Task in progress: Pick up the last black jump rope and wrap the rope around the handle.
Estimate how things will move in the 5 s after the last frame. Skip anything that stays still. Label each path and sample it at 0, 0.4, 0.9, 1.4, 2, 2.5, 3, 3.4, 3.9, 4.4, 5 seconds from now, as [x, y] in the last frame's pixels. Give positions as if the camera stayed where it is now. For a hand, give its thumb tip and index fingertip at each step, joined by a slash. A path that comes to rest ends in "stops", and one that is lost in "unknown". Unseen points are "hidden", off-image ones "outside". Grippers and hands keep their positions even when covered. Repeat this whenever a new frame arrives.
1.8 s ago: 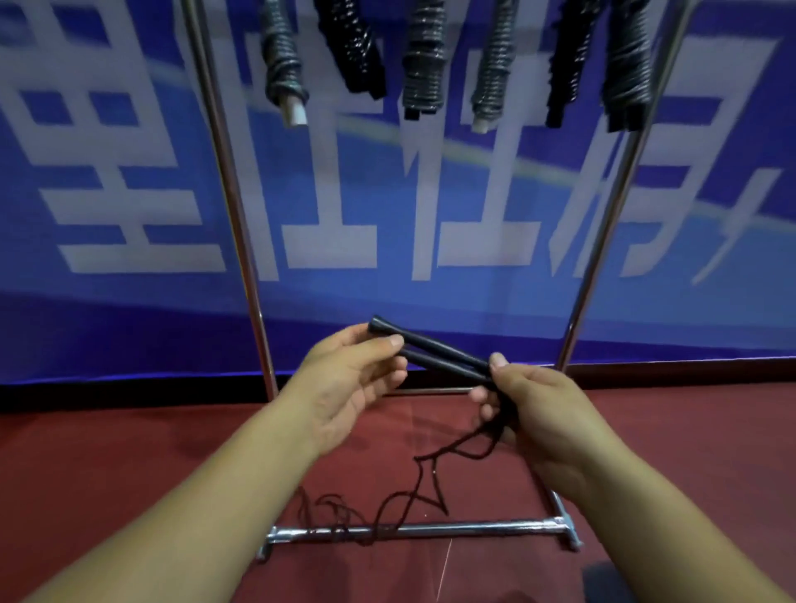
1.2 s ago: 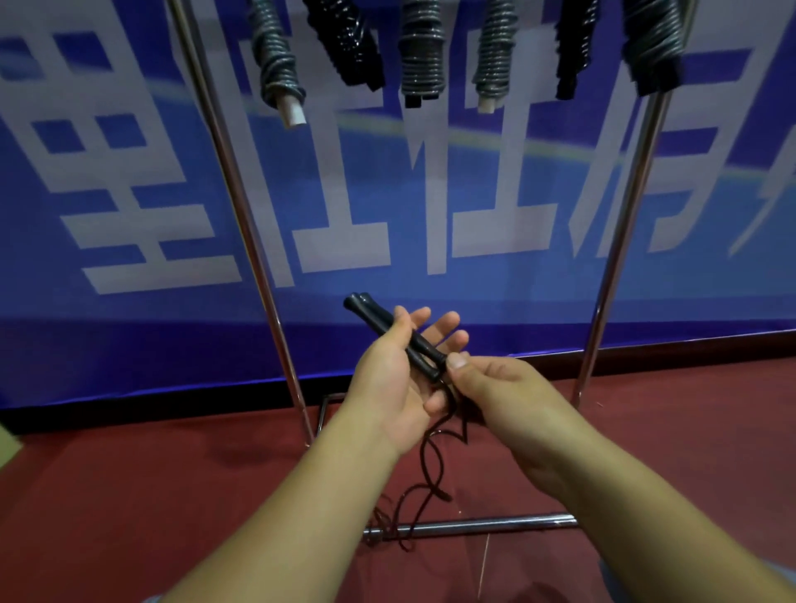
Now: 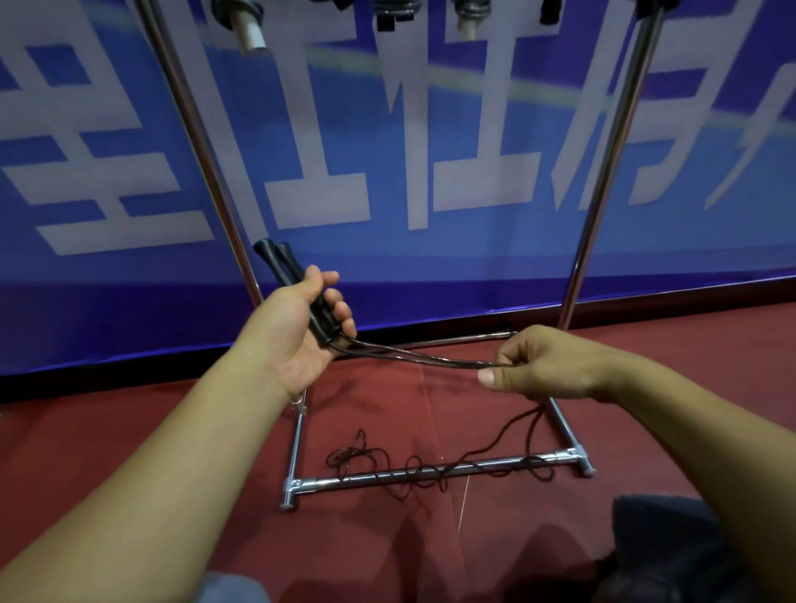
black jump rope: [306, 298] [335, 320] [416, 363] [422, 390] [428, 378] [429, 401] [414, 357] [377, 332] [393, 349] [424, 409] [400, 362]
left hand: [318, 266]/[338, 275] [358, 314]/[371, 321] [455, 354]/[462, 369] [462, 384]/[467, 411] [446, 380]/[446, 388] [449, 409]/[442, 421] [438, 353]/[438, 371] [392, 323]/[402, 337] [405, 355]/[407, 364] [437, 424]/[426, 433] [413, 365]/[418, 369]
right hand: [475, 376]/[522, 381] [522, 301]/[537, 328] [487, 290]/[504, 325] [446, 297]/[434, 329] [444, 305]/[446, 323] [459, 324]/[475, 342] [472, 324]/[483, 346] [473, 336]/[493, 374] [454, 360]/[455, 360] [444, 368]/[446, 361] [493, 298]/[503, 311]

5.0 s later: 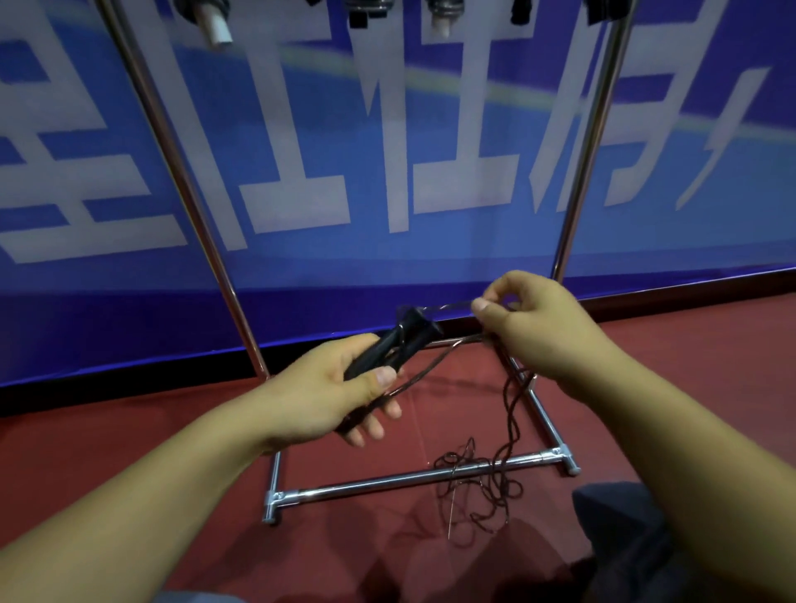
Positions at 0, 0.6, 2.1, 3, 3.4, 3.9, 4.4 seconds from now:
black jump rope: [379, 367] [367, 361] [360, 374] [392, 405] [416, 390] [377, 343] [376, 341]
left hand: [393, 370]/[399, 374] [386, 354]/[394, 365] [383, 373]/[386, 377] [415, 400]/[417, 422] [431, 399]/[425, 415] [394, 337]/[398, 355] [391, 348]/[371, 359]
right hand: [473, 299]/[484, 312] [502, 315]/[504, 321] [486, 306]/[504, 327] [458, 314]/[470, 323] [444, 353]/[448, 361] [411, 364]/[421, 380] [419, 359]/[411, 385]

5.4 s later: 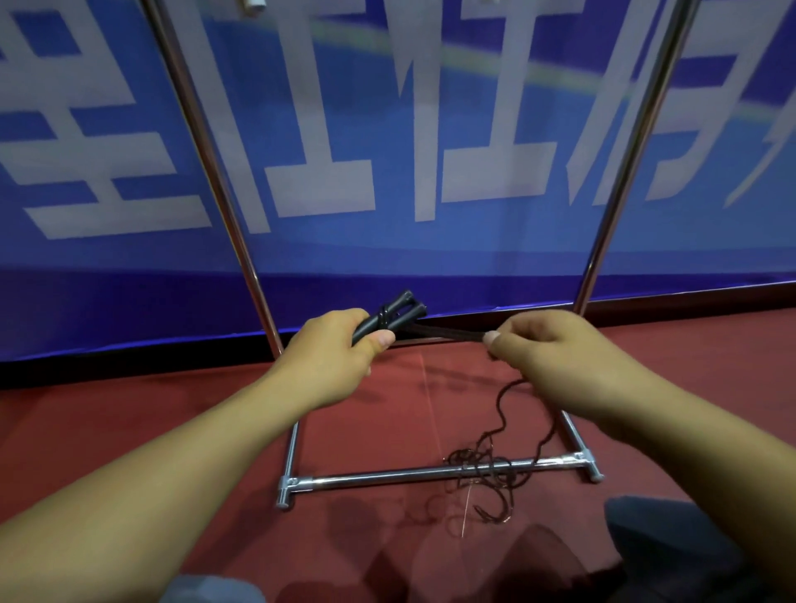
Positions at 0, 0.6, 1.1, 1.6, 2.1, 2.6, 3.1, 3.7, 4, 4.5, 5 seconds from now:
black jump rope: [376, 326] [410, 381] [465, 414] [466, 375] [387, 291] [360, 284] [358, 282] [382, 312] [389, 321] [421, 392] [459, 421]
left hand: [389, 326]/[370, 343] [426, 385]/[416, 394] [479, 432]/[463, 431] [484, 389]/[497, 380] [385, 280]/[405, 301] [361, 273]/[376, 304] [360, 281]/[361, 313] [391, 313]/[379, 330] [395, 323]/[382, 340] [430, 396]/[408, 414] [470, 441]/[428, 443]
right hand: [482, 329]/[498, 361] [489, 334]/[500, 339] [480, 327]/[499, 336] [484, 362]/[473, 360] [445, 322]/[448, 372] [462, 329]/[468, 343] [436, 353]/[460, 392] [439, 368]/[474, 388] [464, 361]/[492, 379] [459, 351]/[491, 347] [461, 352]/[489, 347]

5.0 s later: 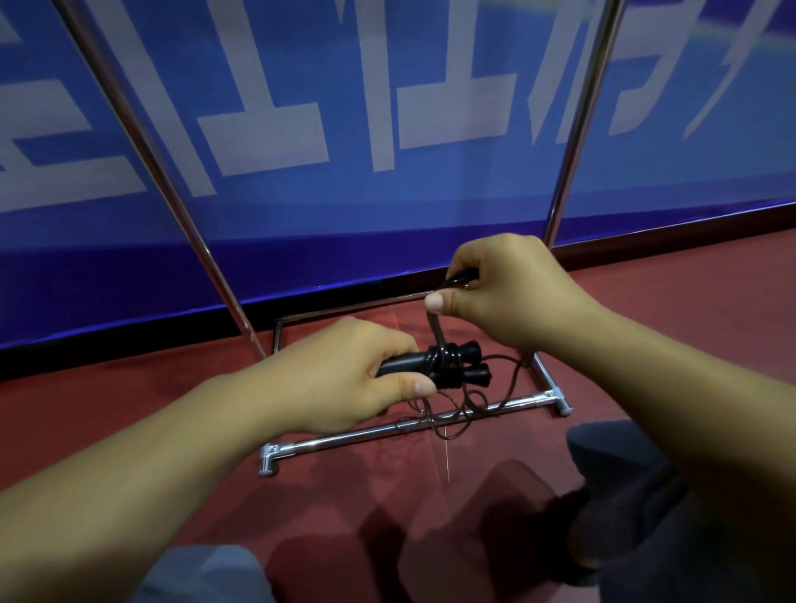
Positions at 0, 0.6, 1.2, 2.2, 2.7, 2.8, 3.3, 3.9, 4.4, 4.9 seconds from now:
black jump rope: [423, 366] [432, 347] [410, 290] [309, 236] [324, 253] [331, 266] [368, 321] [406, 371] [430, 361] [437, 321]
left hand: [434, 384]/[391, 390] [430, 369]/[432, 370] [410, 310]/[413, 302] [313, 247]/[304, 268] [330, 263]/[329, 257] [336, 276]/[334, 272] [371, 334]/[366, 335] [404, 386]/[396, 394] [428, 383]/[434, 379] [421, 343]/[439, 302]
right hand: [420, 295]/[450, 288] [430, 284]/[449, 290] [410, 307]/[402, 321] [394, 299]/[407, 316] [377, 318]/[398, 336] [377, 316]/[399, 335] [413, 287]/[435, 288] [410, 280]/[432, 284] [425, 293]/[441, 298] [429, 286]/[425, 300]

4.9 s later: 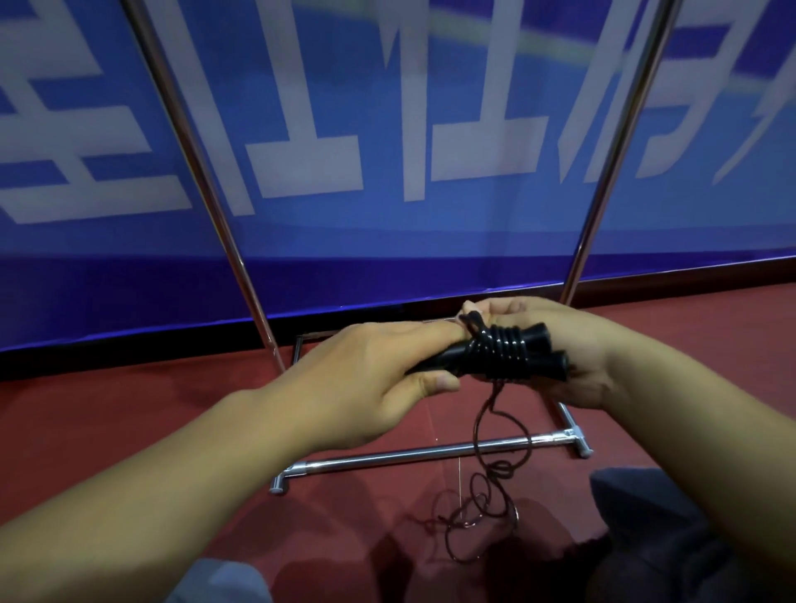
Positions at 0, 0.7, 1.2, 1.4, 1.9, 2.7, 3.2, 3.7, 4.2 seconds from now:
black jump rope: [473, 356] [429, 278] [389, 257] [384, 260] [406, 272] [406, 282] [410, 334] [448, 389] [449, 388]
left hand: [458, 377]/[476, 337] [431, 304]/[426, 277] [391, 274]/[398, 259] [385, 277]/[402, 263] [401, 286]/[399, 301] [398, 296]/[404, 284] [403, 343]/[400, 344] [443, 401]/[432, 405] [437, 401]/[435, 403]
right hand: [467, 321]/[460, 333] [440, 295]/[438, 339] [439, 310]/[456, 341] [423, 330]/[444, 344] [472, 280]/[488, 315] [445, 313]/[469, 351] [462, 308]/[478, 355] [440, 331]/[460, 351] [450, 324]/[461, 335]

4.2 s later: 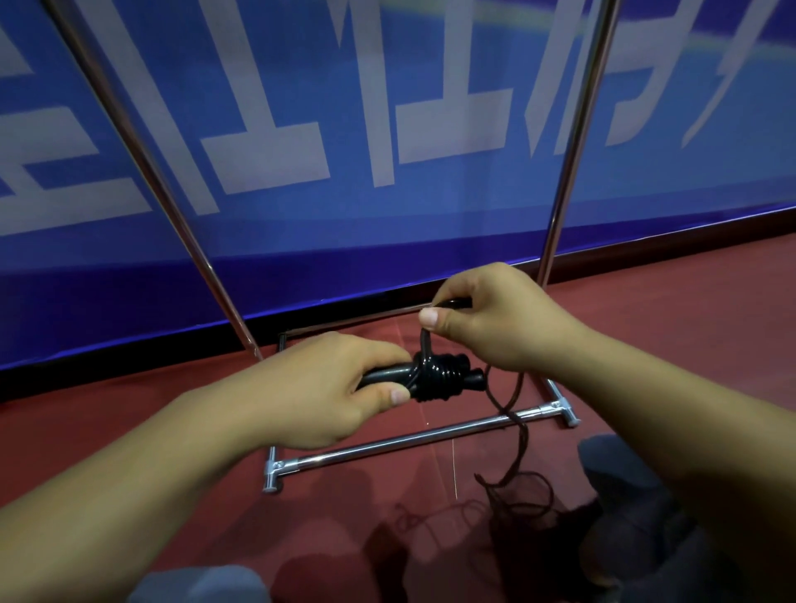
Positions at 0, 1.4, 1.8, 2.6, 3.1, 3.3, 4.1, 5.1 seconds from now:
black jump rope: [420, 375] [364, 257] [395, 285] [353, 271] [401, 352] [426, 378] [452, 404] [420, 288]
left hand: [408, 389]/[407, 392] [357, 268]/[364, 277] [392, 287]/[391, 303] [350, 277]/[351, 290] [400, 355]/[393, 359] [420, 383]/[417, 386] [440, 419]/[437, 419] [415, 311]/[431, 316]
right hand: [417, 310]/[430, 321] [409, 314]/[419, 309] [451, 328]/[457, 363] [428, 323]/[435, 366] [430, 340]/[455, 361] [438, 328]/[460, 342] [439, 343]/[454, 342] [452, 306]/[478, 333]

